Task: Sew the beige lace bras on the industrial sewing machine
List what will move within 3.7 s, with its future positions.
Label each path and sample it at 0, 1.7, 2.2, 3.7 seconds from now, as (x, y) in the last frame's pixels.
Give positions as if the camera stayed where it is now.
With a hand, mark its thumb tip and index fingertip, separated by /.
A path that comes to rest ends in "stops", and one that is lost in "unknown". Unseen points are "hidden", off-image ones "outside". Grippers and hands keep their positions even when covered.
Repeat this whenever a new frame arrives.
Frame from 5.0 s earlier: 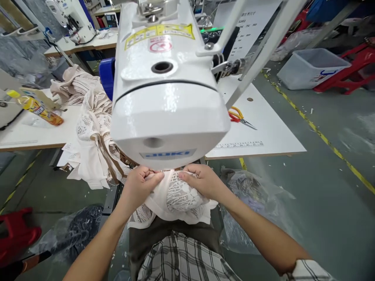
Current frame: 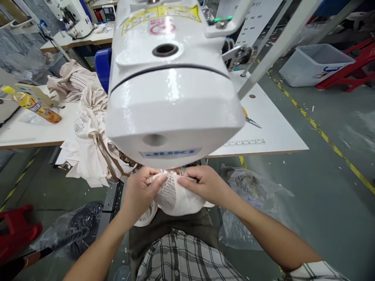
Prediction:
beige lace bra: (176, 194) (183, 189) (184, 190) (200, 223)
right hand: (178, 179)/(192, 189) (205, 177)/(209, 186) (196, 189)/(200, 168) (205, 240)/(198, 206)

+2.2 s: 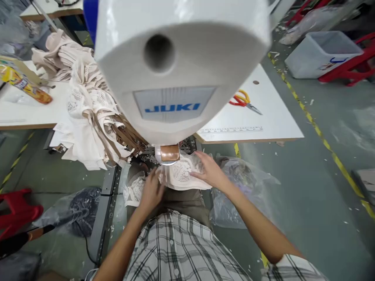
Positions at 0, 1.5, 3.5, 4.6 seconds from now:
beige lace bra: (180, 173) (195, 199) (188, 182) hidden
left hand: (160, 185)/(158, 171) (194, 193)/(179, 203) (217, 239)/(209, 204) (160, 136)/(154, 138)
right hand: (192, 172)/(196, 154) (199, 212)/(193, 185) (198, 225)/(203, 235) (176, 150)/(183, 152)

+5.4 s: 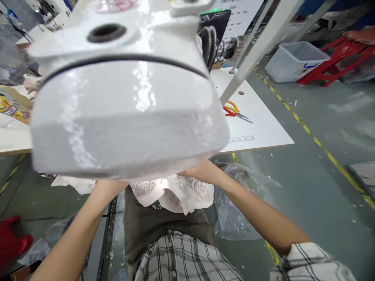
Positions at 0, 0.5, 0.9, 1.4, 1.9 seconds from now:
beige lace bra: (173, 192) (170, 189) (183, 184) (171, 199) (173, 194)
right hand: (173, 171)/(172, 159) (186, 177)/(179, 173) (210, 169)/(204, 169) (167, 179)/(181, 188) (164, 169)/(178, 175)

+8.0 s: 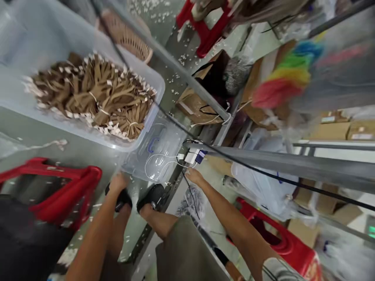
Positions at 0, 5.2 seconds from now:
clear plastic bin lid with blue handle: (154, 148) outside
left hand: (132, 177)/(128, 175) outside/(370, 237)

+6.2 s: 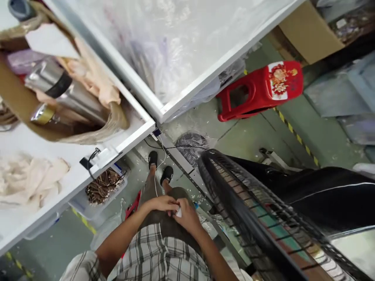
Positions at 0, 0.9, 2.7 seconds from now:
white charger with cable: (178, 212) (147, 175) (160, 139)
left hand: (181, 208)/(178, 212) (147, 178)/(146, 174) (160, 142)/(160, 139)
right hand: (175, 209)/(177, 202) (181, 193)/(179, 189) (182, 171)/(180, 171)

